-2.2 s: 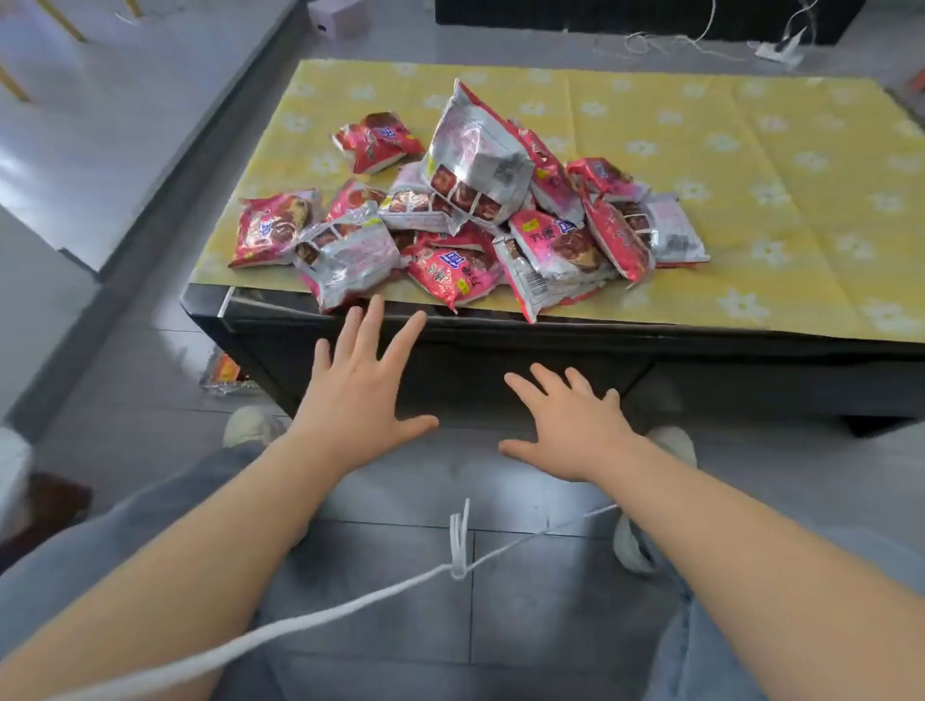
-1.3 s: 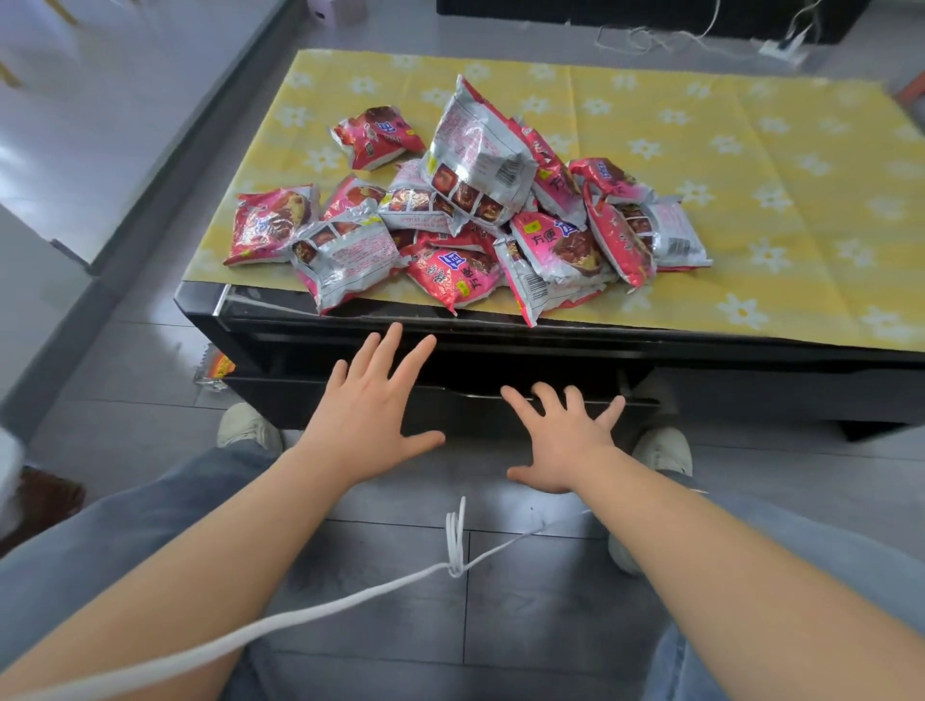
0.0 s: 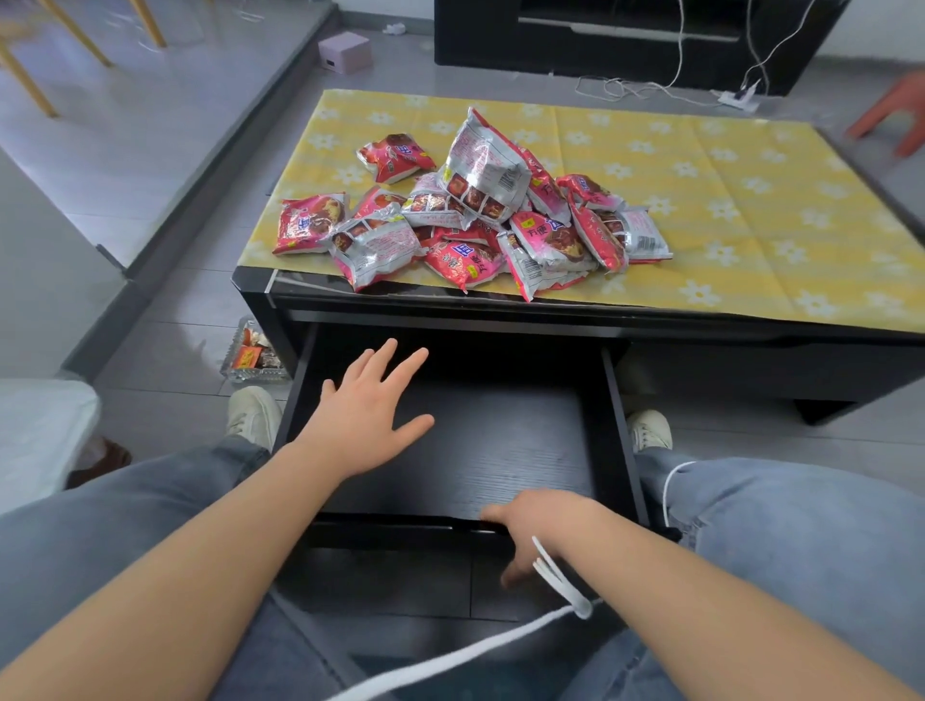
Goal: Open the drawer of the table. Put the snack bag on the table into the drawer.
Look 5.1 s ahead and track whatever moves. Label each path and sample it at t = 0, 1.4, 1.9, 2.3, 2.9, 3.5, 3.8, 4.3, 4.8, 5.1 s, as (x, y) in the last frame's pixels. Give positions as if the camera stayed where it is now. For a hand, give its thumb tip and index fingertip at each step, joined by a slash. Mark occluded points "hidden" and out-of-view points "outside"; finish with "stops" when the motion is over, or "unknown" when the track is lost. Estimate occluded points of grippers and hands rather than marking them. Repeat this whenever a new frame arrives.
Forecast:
pink and silver snack bag: (376, 249) (376, 249) (388, 239) (398, 222) (428, 292) (386, 342) (362, 397) (340, 473) (284, 456) (290, 445)
pink and silver snack bag: (598, 236) (598, 236) (588, 227) (606, 207) (496, 239) (439, 347) (397, 410) (362, 483) (338, 501) (322, 512)
left hand: (431, 414)/(421, 342) (426, 340)/(414, 284) (404, 272)/(396, 218) (403, 240)/(397, 195) (413, 273)/(417, 259) (410, 323)/(409, 321) (381, 361)/(368, 378) (368, 437)/(335, 448) (375, 421)/(362, 395) (377, 401)/(362, 373)
right hand: (508, 580)/(486, 516) (497, 309)/(515, 268) (579, 264)/(595, 213) (628, 214)/(618, 214) (521, 246)/(503, 228) (436, 373)/(450, 300) (392, 436)/(411, 355) (353, 503)/(357, 446) (327, 516)/(318, 503) (339, 483)/(343, 457)

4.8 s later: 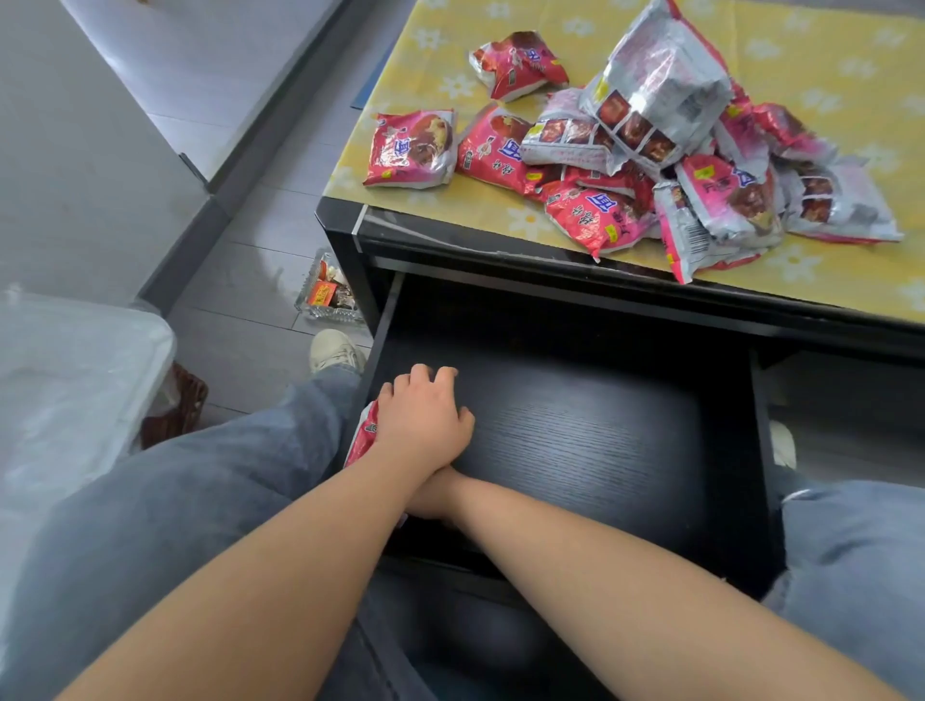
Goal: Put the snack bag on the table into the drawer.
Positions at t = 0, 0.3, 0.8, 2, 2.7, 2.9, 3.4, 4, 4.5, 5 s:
pink and silver snack bag: (363, 438) (372, 435) hidden hidden (403, 488) stops
pink and silver snack bag: (417, 492) (399, 506) (410, 491) stops
pink and silver snack bag: (596, 218) (596, 218) (596, 218) (579, 238) (489, 373) (474, 445) (422, 486) (394, 505) (410, 503) (410, 489)
pink and silver snack bag: (730, 198) (730, 198) (730, 198) (683, 217) (516, 387) (500, 454) (455, 486) (430, 500) (439, 502) (447, 489)
left hand: (463, 404)/(450, 368) (470, 384)/(454, 345) (578, 293)/(566, 240) (586, 232)/(587, 219) (525, 371)/(497, 355) (506, 426)/(481, 418) (443, 438)/(436, 428) (435, 442)/(416, 444) (482, 427)/(474, 398) (531, 376)/(528, 327)
right hand: (400, 499)/(389, 478) (418, 470)/(422, 437) (607, 309)/(625, 244) (698, 246)/(702, 231) (526, 405)/(533, 328) (493, 459)/(489, 394) (451, 502)/(450, 424) (432, 511)/(447, 419) (475, 493)/(470, 418) (629, 356)/(632, 278)

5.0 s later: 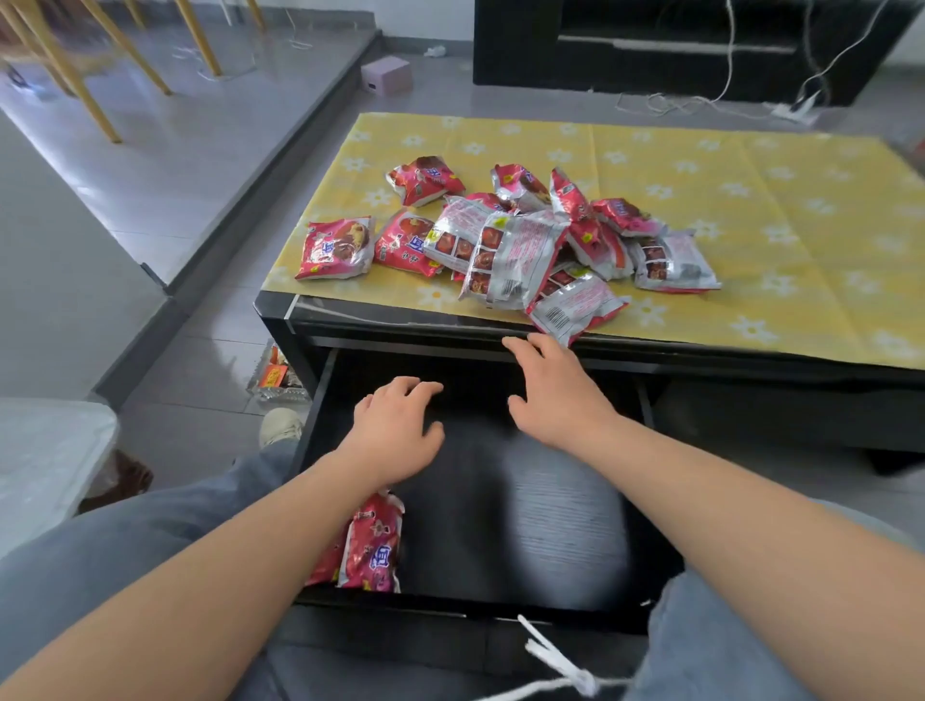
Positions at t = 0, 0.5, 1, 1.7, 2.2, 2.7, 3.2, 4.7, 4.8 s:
pink and silver snack bag: (515, 257) (515, 257) (522, 260) (457, 298) (481, 349) (480, 355) (434, 352) (422, 470) (407, 490)
pink and silver snack bag: (575, 302) (575, 302) (570, 309) (555, 307) (548, 342) (549, 347) (538, 332) (452, 475) (440, 496)
left hand: (438, 422)/(436, 382) (482, 311)/(473, 276) (532, 261)/(480, 255) (463, 291)/(459, 284) (462, 343)/(484, 308) (495, 364)/(456, 341) (420, 327)/(425, 342) (452, 475)/(438, 444) (420, 485)/(426, 471)
right hand: (513, 396)/(509, 333) (562, 369)/(556, 289) (591, 344)/(562, 298) (592, 286)/(571, 283) (543, 315)/(536, 312) (526, 335)/(523, 320) (542, 339)/(533, 306) (446, 464)/(448, 425) (432, 481)/(438, 447)

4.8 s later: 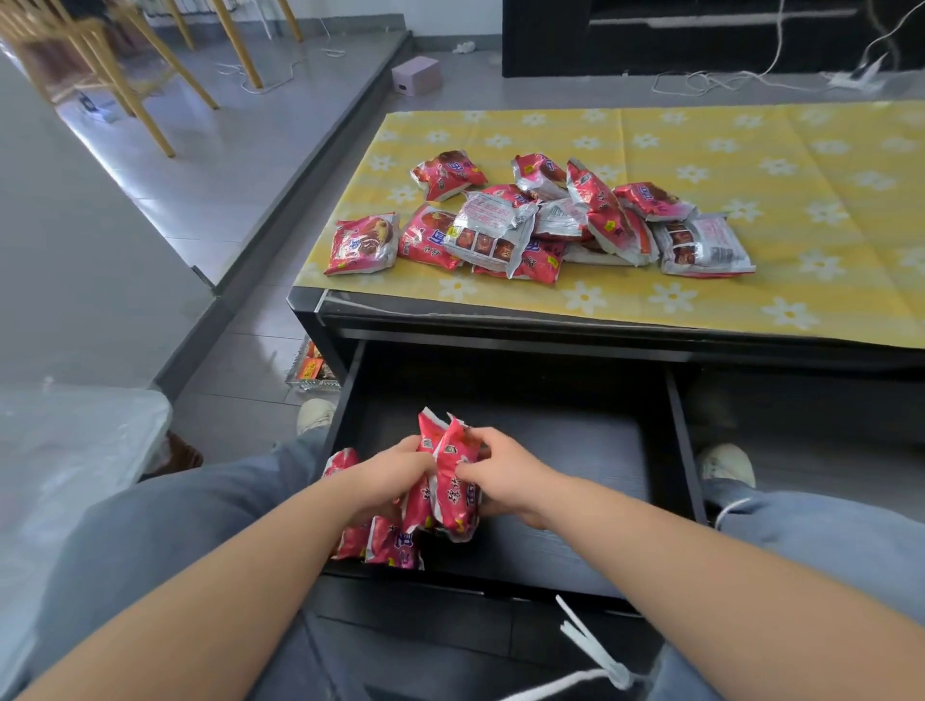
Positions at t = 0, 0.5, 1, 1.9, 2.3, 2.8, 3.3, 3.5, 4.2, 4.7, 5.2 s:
pink and silver snack bag: (425, 474) (420, 512) (407, 516) stops
pink and silver snack bag: (457, 481) (447, 511) (433, 516) (443, 521) stops
pink and silver snack bag: (490, 233) (490, 233) (490, 233) (490, 233) (490, 233) (501, 230) (462, 245) (479, 266) (456, 342) (454, 423) (498, 510)
pink and silver snack bag: (601, 207) (601, 207) (601, 207) (601, 207) (601, 207) (586, 214) (583, 219) (539, 248) (494, 350) (486, 424) (522, 503)
left hand: (437, 470)/(444, 457) (434, 489)/(416, 453) (426, 501)/(406, 461) (490, 352)/(486, 310) (510, 267)/(479, 220) (497, 265)/(497, 203) (450, 267)/(455, 249) (459, 291)/(470, 268) (462, 345)/(472, 324) (445, 367)/(465, 375) (512, 458)/(496, 454)
right hand: (449, 466)/(457, 434) (438, 534)/(446, 462) (428, 549)/(431, 462) (555, 318)/(551, 270) (589, 259)/(624, 192) (602, 263)/(595, 198) (584, 260)/(609, 213) (543, 285)/(548, 242) (485, 346)/(519, 287) (477, 420)/(491, 374) (516, 491)/(506, 441)

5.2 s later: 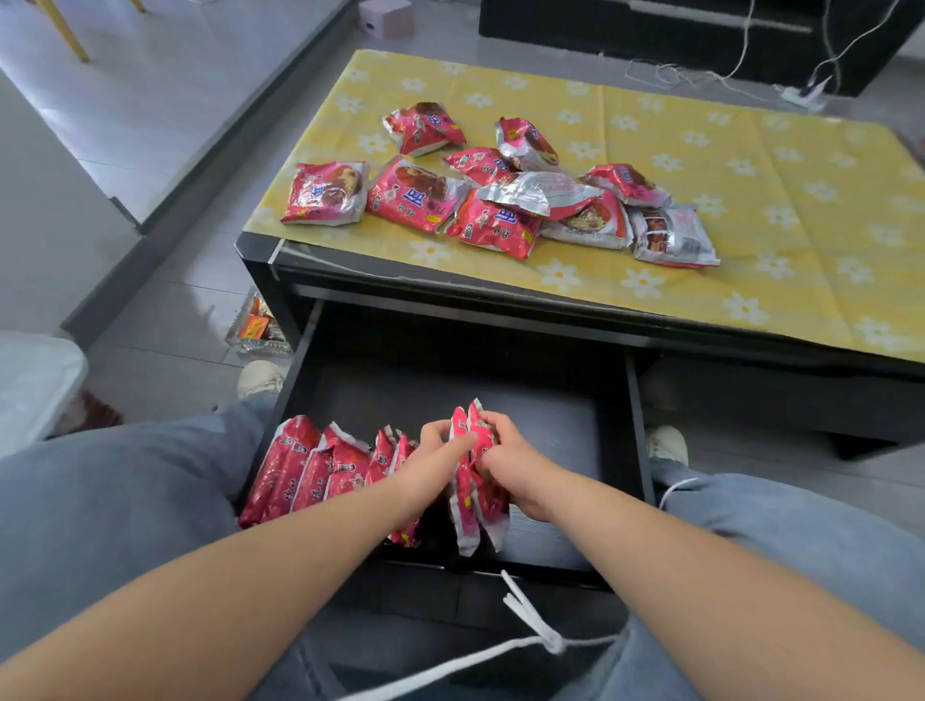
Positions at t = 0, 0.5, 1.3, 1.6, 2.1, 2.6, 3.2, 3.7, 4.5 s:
pink and silver snack bag: (462, 484) (428, 518) (423, 505) (429, 499) stops
pink and silver snack bag: (487, 477) (451, 500) (445, 505) (454, 505) stops
pink and silver snack bag: (494, 224) (494, 224) (494, 224) (494, 224) (494, 224) (501, 231) (486, 248) (473, 275) (409, 345)
pink and silver snack bag: (541, 194) (541, 194) (541, 194) (541, 194) (541, 194) (541, 194) (571, 180) (582, 198) (460, 321)
left hand: (481, 432)/(462, 428) (451, 477)/(438, 457) (410, 434)/(376, 445) (424, 412)/(400, 396) (477, 301)/(467, 275) (501, 213)/(480, 192) (500, 248)/(460, 227) (457, 232)/(446, 246) (392, 296)/(440, 303)
right hand: (481, 466)/(472, 415) (450, 524)/(467, 438) (404, 511)/(440, 442) (441, 434)/(479, 404) (522, 256)/(545, 211) (564, 238)/(548, 155) (591, 169)/(565, 188) (609, 180)/(578, 190) (478, 305)/(508, 289)

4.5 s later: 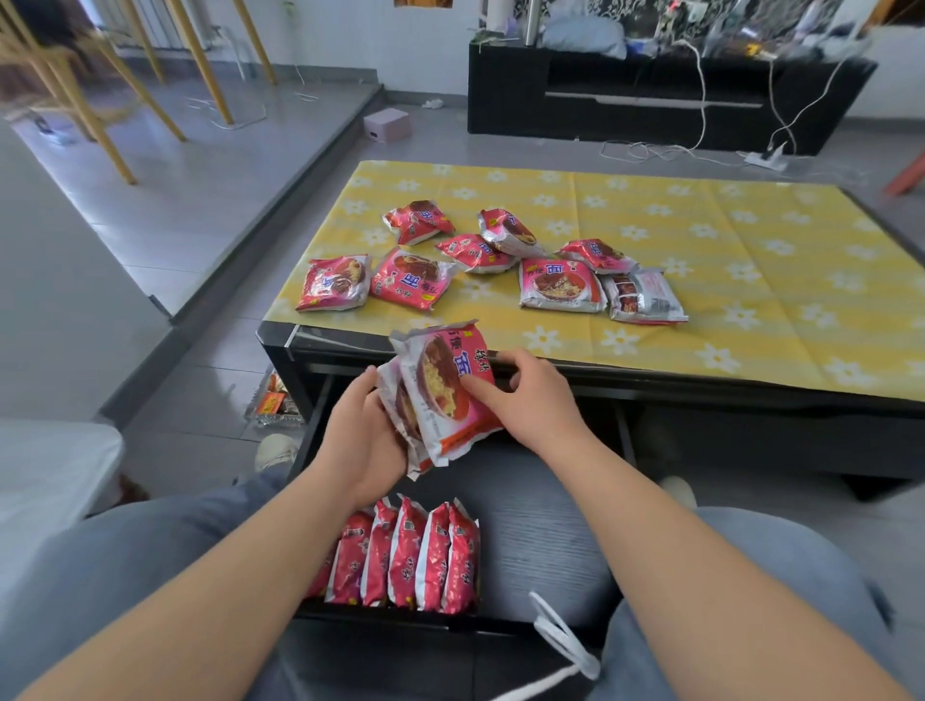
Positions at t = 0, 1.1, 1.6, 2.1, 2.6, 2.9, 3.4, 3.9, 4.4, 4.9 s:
pink and silver snack bag: (406, 412) (354, 437) (330, 452) (325, 458) (319, 439) (316, 425) stops
pink and silver snack bag: (449, 387) (383, 445) (352, 454) (346, 451) (345, 478) stops
pink and silver snack bag: (334, 283) (334, 283) (334, 283) (334, 283) (334, 283) (334, 283) (338, 280) (344, 298) (361, 332) (378, 381)
pink and silver snack bag: (413, 279) (413, 279) (413, 279) (413, 279) (413, 279) (413, 279) (403, 279) (415, 293) (445, 298) (431, 370)
left hand: (387, 371)/(430, 374) (364, 423)/(357, 407) (320, 446)/(326, 410) (321, 442)/(325, 410) (373, 412)/(374, 372) (368, 340)/(364, 310) (340, 279)/(316, 270) (356, 296)/(341, 298) (359, 321)/(362, 323) (389, 362)/(400, 349)
right hand: (462, 373)/(490, 357) (380, 436)/(380, 408) (339, 440)/(348, 424) (333, 448)/(340, 426) (394, 413)/(393, 378) (414, 328)/(411, 305) (413, 275)/(423, 258) (410, 299)/(428, 282) (455, 289)/(463, 273) (439, 368)/(453, 327)

